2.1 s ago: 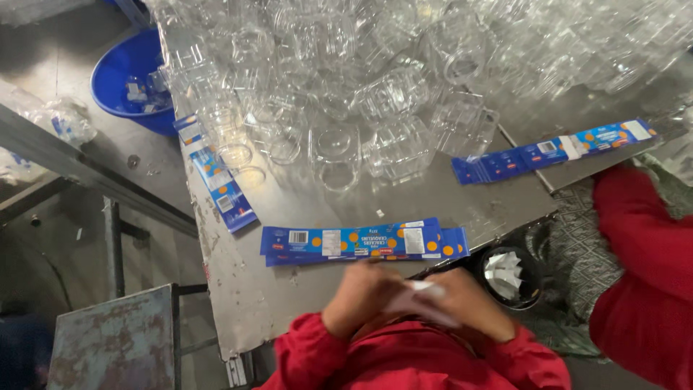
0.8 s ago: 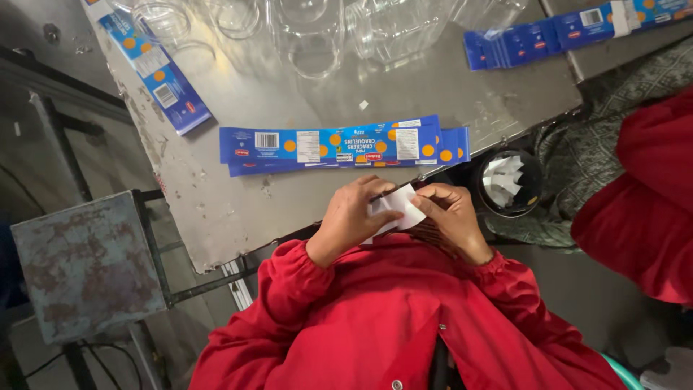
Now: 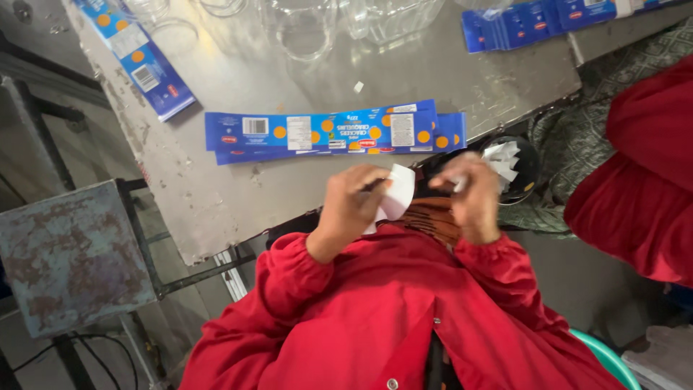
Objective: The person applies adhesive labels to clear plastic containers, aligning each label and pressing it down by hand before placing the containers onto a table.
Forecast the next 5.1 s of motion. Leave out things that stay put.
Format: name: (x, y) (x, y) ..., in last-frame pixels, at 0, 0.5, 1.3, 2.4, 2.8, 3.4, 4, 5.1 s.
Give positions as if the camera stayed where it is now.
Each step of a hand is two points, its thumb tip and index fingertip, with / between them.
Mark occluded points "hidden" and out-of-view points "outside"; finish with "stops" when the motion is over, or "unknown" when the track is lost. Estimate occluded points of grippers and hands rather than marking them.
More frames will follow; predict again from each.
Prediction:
blue cracker label: (394, 195) (372, 164) (487, 185) (418, 233) (436, 194) (424, 168) (439, 185) (468, 70)
clear plastic jar: (302, 26) (302, 26) (329, 43) (405, 225) (440, 190) (430, 156) (423, 190) (498, 41)
left hand: (384, 188)/(390, 182) (350, 152)/(353, 145) (366, 90)/(364, 20) (391, 229)/(408, 193) (409, 198)/(423, 146) (408, 152)/(392, 114) (424, 202)/(407, 155) (380, 151)/(386, 134)
right hand: (461, 166)/(448, 176) (467, 185)/(479, 173) (516, 185)/(518, 173) (439, 207)/(450, 198) (491, 172)/(474, 168) (425, 219)/(421, 214) (447, 206)/(457, 196) (470, 88)/(560, 51)

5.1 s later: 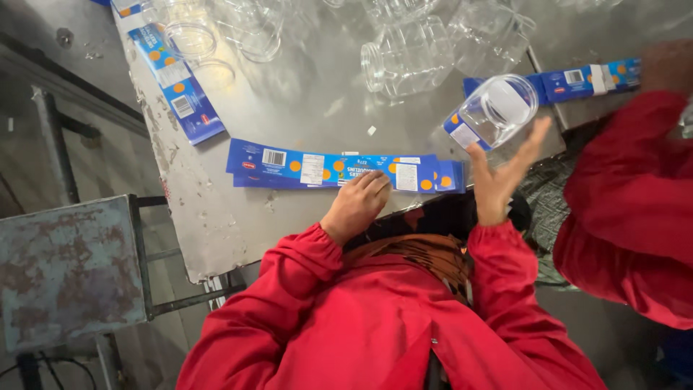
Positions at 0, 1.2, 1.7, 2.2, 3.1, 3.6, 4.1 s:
blue cracker label: (334, 168) (430, 176) (384, 181) (382, 188) (379, 186) (392, 214) (416, 267)
left hand: (382, 197)/(388, 182) (391, 191)/(386, 147) (405, 231)/(412, 220) (398, 231)/(399, 222) (391, 224)/(393, 219) (395, 220)/(392, 215) (395, 246)/(397, 235)
right hand: (464, 148)/(539, 125) (534, 185)/(535, 186) (414, 227)/(419, 214) (426, 216)/(419, 209) (411, 216)/(410, 211) (407, 255)/(409, 220) (406, 255)/(411, 250)

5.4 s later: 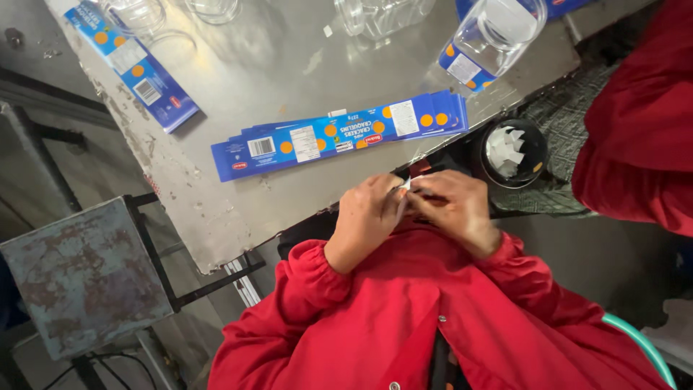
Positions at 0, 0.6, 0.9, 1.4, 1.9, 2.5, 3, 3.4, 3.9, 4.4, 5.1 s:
blue cracker label: (406, 190) (389, 189) (364, 174) (481, 166) (522, 198) (409, 222) (459, 199) (447, 165) (447, 177) (453, 237) (526, 91)
clear plastic jar: (384, 15) (384, 15) (384, 15) (384, 15) (426, 198) (409, 214) (468, 195) (451, 161) (438, 180) (441, 234) (565, 67)
left hand: (403, 191)/(398, 186) (383, 182)/(385, 173) (344, 157)/(346, 154) (373, 59)/(331, 22) (411, 146)/(385, 163) (393, 219)/(411, 177) (431, 201)/(440, 144) (416, 165)/(410, 122) (426, 212)/(405, 142) (469, 266)/(463, 211) (377, 140)/(375, 137)
right hand: (416, 191)/(419, 183) (511, 139)/(504, 156) (494, 151)/(495, 149) (508, 172)/(506, 171) (544, 182)/(540, 174) (495, 205)/(504, 190) (475, 180)/(474, 166) (444, 200)/(449, 183) (440, 228)/(446, 223) (476, 226)/(451, 145) (532, 108)/(618, 87)

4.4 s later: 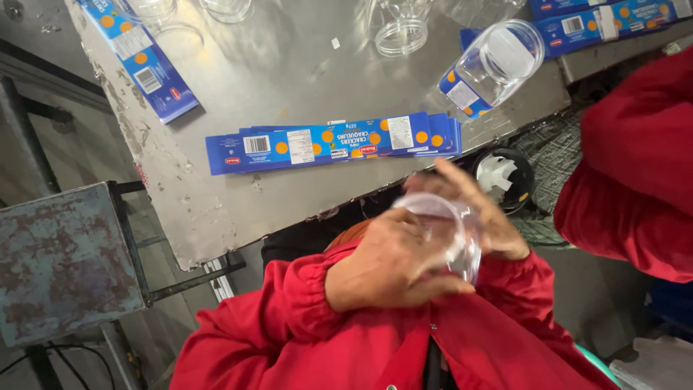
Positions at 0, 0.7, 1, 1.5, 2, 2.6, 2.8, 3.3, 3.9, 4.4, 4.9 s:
blue cracker label: (446, 244) (522, 111) stops
clear plastic jar: (436, 238) (559, 90) stops
blue cracker label: (318, 143) (319, 143) (322, 149) (407, 121) (354, 148) (411, 177) (426, 219) (399, 177) (399, 206) (390, 184) (487, 160)
left hand: (459, 275)/(456, 220) (376, 149)/(374, 146) (380, 165)/(362, 157) (419, 209)/(422, 172) (397, 202)/(404, 194) (387, 178)/(377, 157) (416, 222)/(424, 189) (352, 176)/(349, 167) (395, 204)/(391, 200) (379, 171)/(382, 165) (434, 126)/(416, 91)
right hand: (467, 236)/(447, 158) (524, 131)/(604, 118) (417, 162)/(425, 146) (464, 191)/(466, 184) (416, 186)/(409, 182) (416, 208)/(414, 205) (413, 214)/(416, 213) (452, 191)/(450, 190) (400, 204)/(398, 193) (501, 158)/(500, 170) (498, 189)/(499, 181)

